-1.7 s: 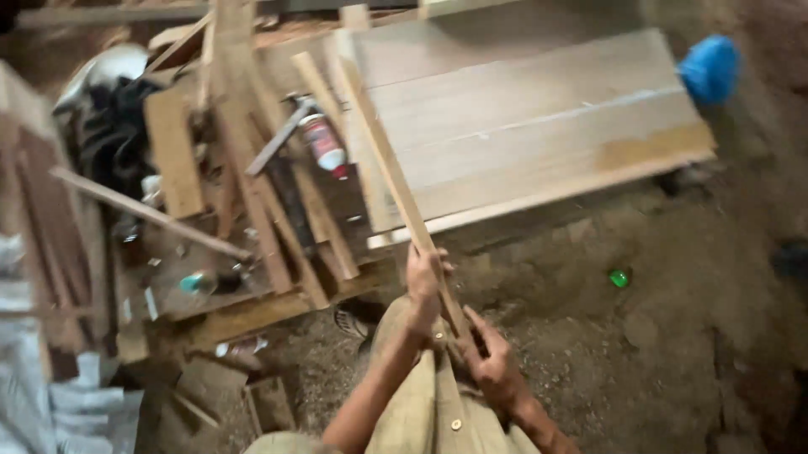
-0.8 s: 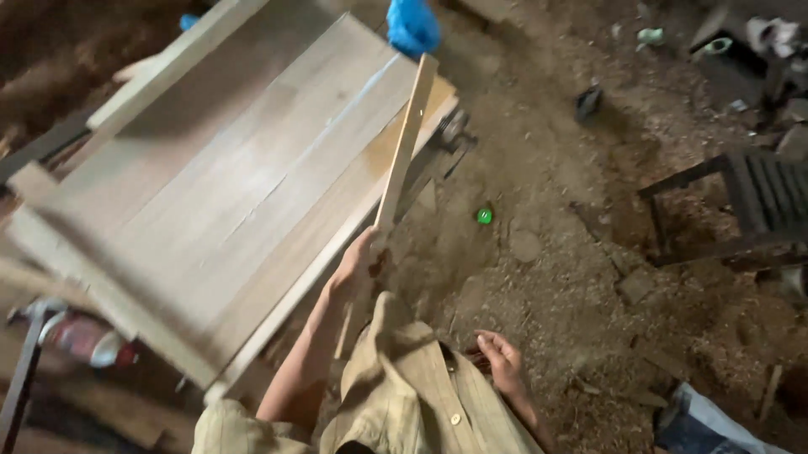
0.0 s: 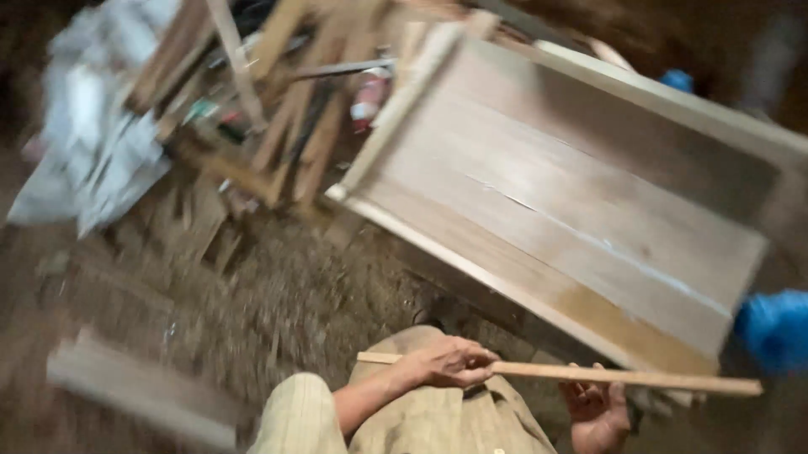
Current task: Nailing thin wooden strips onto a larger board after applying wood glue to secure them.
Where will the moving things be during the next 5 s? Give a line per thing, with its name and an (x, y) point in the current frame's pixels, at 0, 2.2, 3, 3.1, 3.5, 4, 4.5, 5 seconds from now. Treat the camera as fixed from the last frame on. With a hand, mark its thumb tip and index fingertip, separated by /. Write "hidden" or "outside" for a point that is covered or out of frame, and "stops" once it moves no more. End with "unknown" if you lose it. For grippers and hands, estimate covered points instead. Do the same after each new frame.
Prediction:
thin wooden strip: (555, 372) (231, 216) (463, 396) (487, 410) (613, 432) (691, 452) outside outside
claw hammer: (307, 129) (293, 156) outside outside outside outside outside outside
left hand: (490, 372)/(499, 365) (200, 273)/(195, 259) (430, 389)/(408, 388) (450, 401)/(427, 401) (587, 424)/(560, 427) outside outside outside
right hand: (619, 384)/(594, 368) (283, 183)/(296, 171) outside outside outside outside outside outside

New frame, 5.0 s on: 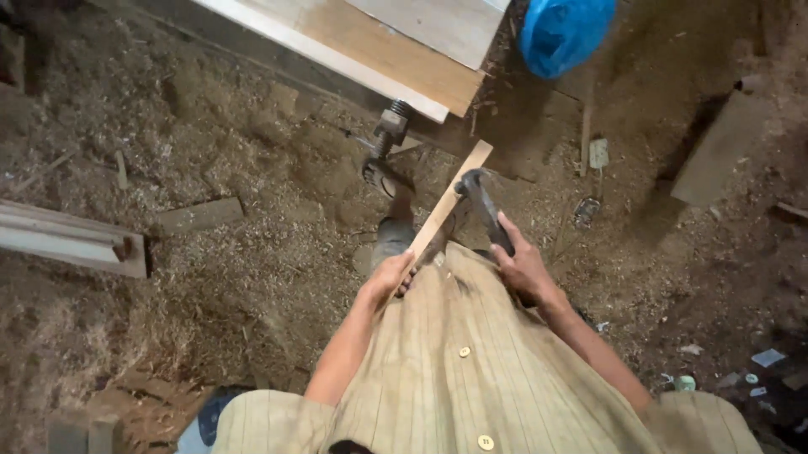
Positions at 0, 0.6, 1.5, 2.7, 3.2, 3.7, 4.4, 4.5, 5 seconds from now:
thin wooden strip: (429, 230) (437, 222) (435, 230) (434, 239) (430, 235) (447, 233) (452, 214) (457, 217) (454, 221)
claw hammer: (490, 218) (507, 217) (494, 222) (475, 257) (510, 227) (509, 248) (501, 243) (525, 238) (531, 229)
left hand: (413, 252)/(417, 273) (415, 251)/(419, 270) (417, 252)/(421, 270) (418, 254)/(420, 272) (415, 250)/(417, 269) (427, 246)/(428, 265) (433, 243)/(434, 261) stops
right hand: (494, 248)/(500, 213) (505, 249)/(523, 219) (497, 261)/(504, 223) (489, 281)/(489, 246) (505, 251)/(509, 257) (502, 257)/(502, 264) (505, 259)/(508, 271) (509, 254)/(509, 270) (520, 249)/(525, 256)

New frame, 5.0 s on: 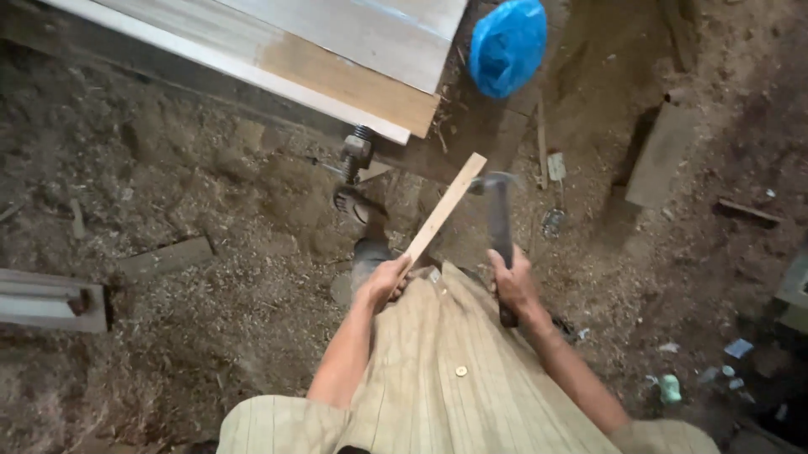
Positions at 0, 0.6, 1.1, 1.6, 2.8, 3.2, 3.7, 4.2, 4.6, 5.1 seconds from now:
thin wooden strip: (427, 233) (422, 242) (420, 212) (304, 157) (414, 240) (421, 246) (422, 243) (420, 243) (418, 245) (419, 254)
claw hammer: (500, 233) (464, 250) (476, 237) (504, 152) (535, 210) (484, 228) (482, 222) (492, 209) (483, 212) (495, 233)
left hand: (410, 257)/(412, 277) (409, 258)/(409, 279) (406, 239)/(406, 248) (393, 171)/(377, 161) (393, 275)/(394, 287) (401, 275)/(407, 290) (407, 275)/(411, 294) (404, 276)/(409, 296) stops
right hand: (492, 254)/(498, 260) (475, 272)/(484, 271) (475, 264)/(481, 264) (478, 194)/(492, 176) (525, 236)/(539, 210) (477, 254)/(486, 239) (480, 248)/(489, 240) (489, 242)/(495, 238) (482, 244)/(486, 239) (488, 252)/(493, 249)

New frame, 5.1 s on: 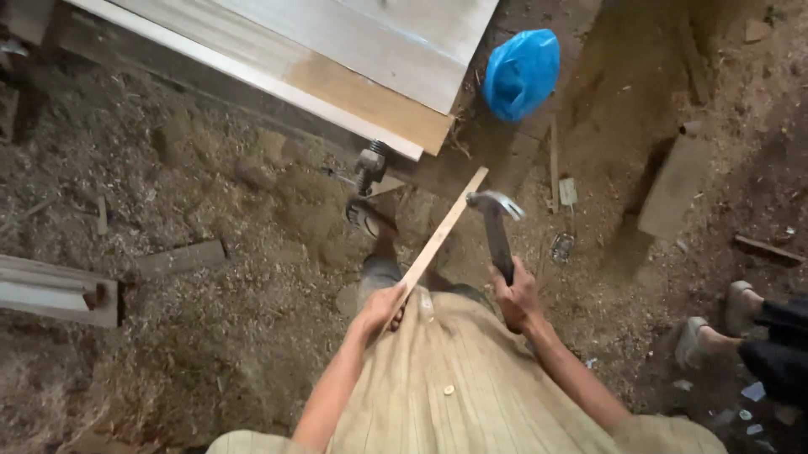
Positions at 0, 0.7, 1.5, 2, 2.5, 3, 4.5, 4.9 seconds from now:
thin wooden strip: (423, 260) (422, 258) (417, 256) (415, 260) (419, 199) (443, 57) (458, 2) (463, 25)
claw hammer: (499, 242) (480, 239) (465, 242) (492, 226) (531, 252) (544, 249) (587, 66) (535, 90)
left hand: (403, 279)/(406, 299) (403, 276)/(404, 296) (401, 275)/(402, 297) (398, 276)/(400, 295) (389, 252)/(392, 246) (425, 107)/(413, 91) (419, 122)/(398, 112) (436, 130)/(414, 118)
right hand: (491, 260)/(497, 258) (479, 263)/(485, 265) (474, 279)/(480, 269) (486, 259)/(489, 260) (519, 271)/(517, 281) (527, 270)/(529, 286) (602, 98)/(606, 97) (551, 118)/(559, 119)

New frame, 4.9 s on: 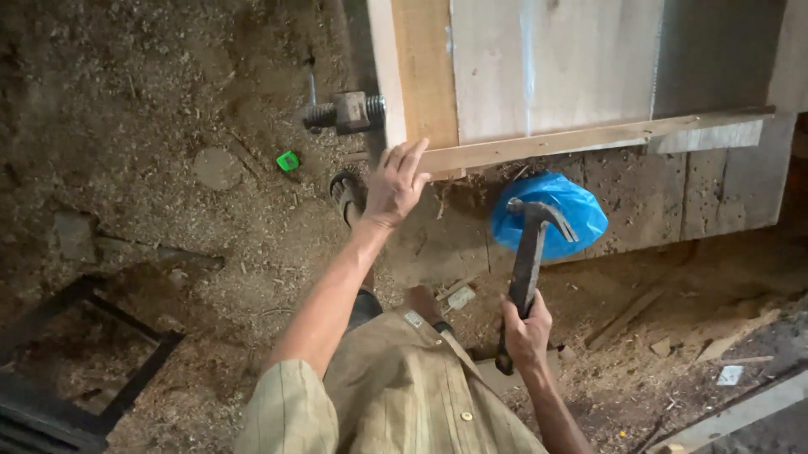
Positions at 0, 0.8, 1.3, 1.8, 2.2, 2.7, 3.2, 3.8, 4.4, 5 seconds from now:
thin wooden strip: (562, 141) (579, 141) (584, 137) (582, 139) (565, 144) (567, 141) (567, 139) (570, 142) (563, 148) (575, 142)
claw hammer: (528, 262) (503, 267) (519, 280) (536, 256) (531, 230) (530, 200) (555, 219) (554, 230) (579, 188) (629, 264)
left hand: (432, 175)/(430, 143) (471, 167)/(476, 140) (472, 159)/(477, 132) (469, 162)/(471, 133) (457, 162)/(451, 130) (435, 165)/(429, 138) (437, 163)/(431, 137) (436, 166)/(430, 140) (443, 165)/(430, 141) (465, 165)/(459, 133)
right hand: (507, 297)/(510, 305) (482, 297)/(486, 302) (495, 311)/(500, 313) (511, 289)/(547, 264) (512, 263)/(535, 239) (511, 241)/(539, 223) (502, 222)/(516, 219) (531, 269)/(563, 247) (558, 223)/(596, 198) (586, 292)/(637, 284)

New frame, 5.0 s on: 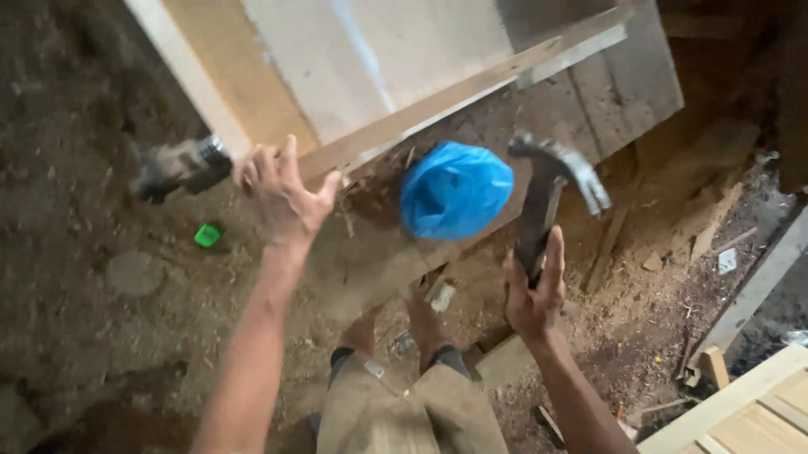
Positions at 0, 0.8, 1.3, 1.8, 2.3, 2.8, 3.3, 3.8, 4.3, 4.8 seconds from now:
thin wooden strip: (442, 103) (457, 99) (463, 98) (464, 93) (439, 115) (451, 116) (439, 121) (443, 101) stops
claw hammer: (540, 208) (764, 40) (789, 31) (753, 58) (588, 41) (547, 55) (638, 90) (650, 138) (618, 74) (610, 54)
small metal nail: hidden (547, 54) (547, 54) (547, 54) (547, 54) (530, 68) (548, 111) (563, 146) (486, 71) (502, 65)
left hand: (335, 174)/(305, 143) (481, 94)/(481, 70) (484, 92)/(478, 74) (486, 93)/(478, 76) (486, 96)/(474, 79) (482, 91)/(475, 68) (486, 101)/(472, 79) (556, 143)/(566, 140) (513, 60)/(512, 50) (508, 64)/(499, 40)
right hand: (514, 256)/(556, 227) (728, 55)/outside (718, 64)/(784, 38) (699, 119)/(758, 82) (626, 38)/(609, 49) (583, 74)/(563, 52) (675, 118)/(650, 79) (693, 158)/(663, 127) (632, 135)/(651, 84) (610, 121)/(643, 74)

